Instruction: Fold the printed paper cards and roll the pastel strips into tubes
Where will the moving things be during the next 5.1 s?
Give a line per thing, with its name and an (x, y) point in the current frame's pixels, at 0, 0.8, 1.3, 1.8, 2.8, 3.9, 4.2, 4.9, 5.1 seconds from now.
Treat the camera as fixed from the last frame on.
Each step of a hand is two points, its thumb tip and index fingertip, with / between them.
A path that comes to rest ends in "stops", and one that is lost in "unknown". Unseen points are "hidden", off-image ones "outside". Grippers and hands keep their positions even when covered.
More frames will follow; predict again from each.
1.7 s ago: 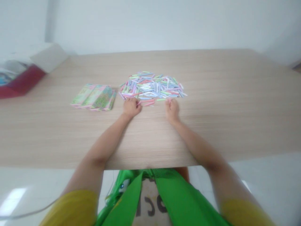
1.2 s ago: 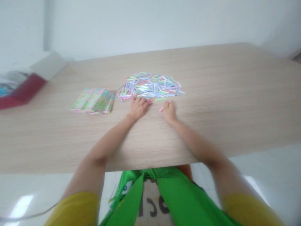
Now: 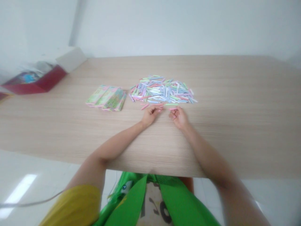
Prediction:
pink paper tube: (173, 109) (171, 111) (168, 110) (163, 109) (161, 115) (180, 106) (186, 105) stops
left hand: (162, 110)/(163, 110) (164, 111)/(163, 111) (162, 111)/(161, 110) (161, 111)/(163, 106) (163, 115)/(162, 113) (177, 99)/(177, 98) (182, 102)/(183, 101) (174, 108)/(174, 110) (169, 116)/(168, 118)
right hand: (179, 101)/(176, 109) (175, 104)/(174, 111) (171, 108)/(172, 110) (168, 110)/(168, 111) (158, 117)/(157, 114) (179, 106)/(179, 106) (184, 105)/(185, 104) stops

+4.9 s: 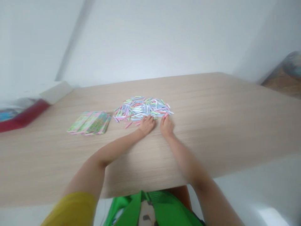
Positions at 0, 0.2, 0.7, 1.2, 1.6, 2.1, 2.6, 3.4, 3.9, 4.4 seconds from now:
pink paper tube: (166, 116) (165, 116) (167, 116) (172, 115) (161, 121) (148, 129) (148, 128) (149, 128) (144, 131) (144, 131)
left hand: (154, 122)/(155, 124) (151, 130)/(152, 132) (150, 132)/(152, 131) (158, 131)/(157, 131) (144, 125)/(145, 126) (144, 128)/(145, 129) (144, 128)/(148, 125) (142, 128)/(142, 128) (139, 126)/(141, 129) (141, 127)/(142, 131)
right hand: (164, 117)/(165, 117) (163, 117)/(164, 117) (164, 117)/(166, 117) (170, 116)/(171, 116) (157, 122)/(158, 120) (149, 131)/(150, 130) (149, 130)/(151, 129) (149, 130)/(152, 129) (147, 133)/(148, 132) (147, 134)/(147, 133)

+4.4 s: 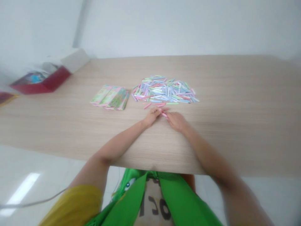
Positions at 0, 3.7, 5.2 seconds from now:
pink paper tube: (164, 114) (173, 113) (171, 117)
right hand: (166, 118)/(165, 117) (171, 112)/(171, 115) (172, 117)/(172, 120)

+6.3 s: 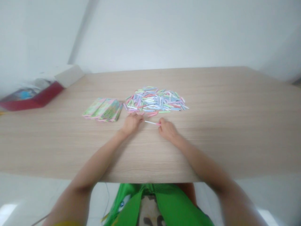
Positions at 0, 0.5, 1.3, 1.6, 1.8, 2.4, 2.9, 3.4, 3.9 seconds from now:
pink paper tube: (160, 125) (158, 122) (159, 122) (161, 122) (162, 122) (160, 122) (164, 120) (165, 124) (162, 126)
thin white stick: (151, 122) (153, 116) (155, 113) (157, 114) (159, 116) (160, 116) (162, 116) (165, 117) (160, 116)
left hand: (142, 120)/(142, 121) (150, 110)/(150, 112) (156, 103)/(151, 107) (155, 106)/(153, 110) (157, 109)/(156, 111) (162, 113)/(160, 114) (166, 113)/(163, 114) (172, 112)/(166, 116) (164, 110)/(160, 113)
right hand: (161, 127)/(160, 123) (157, 124)/(157, 121) (157, 123)/(157, 121) (159, 121)/(158, 121) (159, 121)/(159, 120) (159, 121)/(158, 121) (163, 119)/(160, 121) (168, 117)/(162, 126) (161, 119)/(160, 121)

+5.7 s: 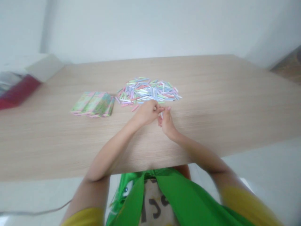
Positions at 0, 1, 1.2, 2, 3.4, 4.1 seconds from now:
pink paper tube: (161, 117) (161, 110) (165, 105) (172, 103) (163, 104) (166, 104)
left hand: (162, 109)/(159, 113) (158, 105)/(158, 104) (137, 98)/(132, 91) (133, 105)/(134, 102) (137, 102)/(139, 100) (140, 103)/(143, 105)
right hand: (169, 104)/(157, 112) (163, 106)/(161, 113) (167, 104)/(163, 109) (169, 105)/(169, 102) (163, 106)/(163, 105) (166, 105)/(165, 102)

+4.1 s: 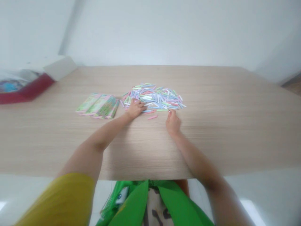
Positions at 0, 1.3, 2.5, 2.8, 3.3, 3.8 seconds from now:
pink paper tube: (170, 112) (153, 124) (153, 124) (152, 125) (153, 123) (151, 126)
left hand: (144, 109)/(147, 111) (148, 124)/(148, 126) stops
right hand: (170, 113)/(169, 111) (154, 125)/(152, 123) (157, 126)/(153, 124) (156, 126)/(153, 124) (154, 126)/(154, 124) (151, 127)/(152, 122)

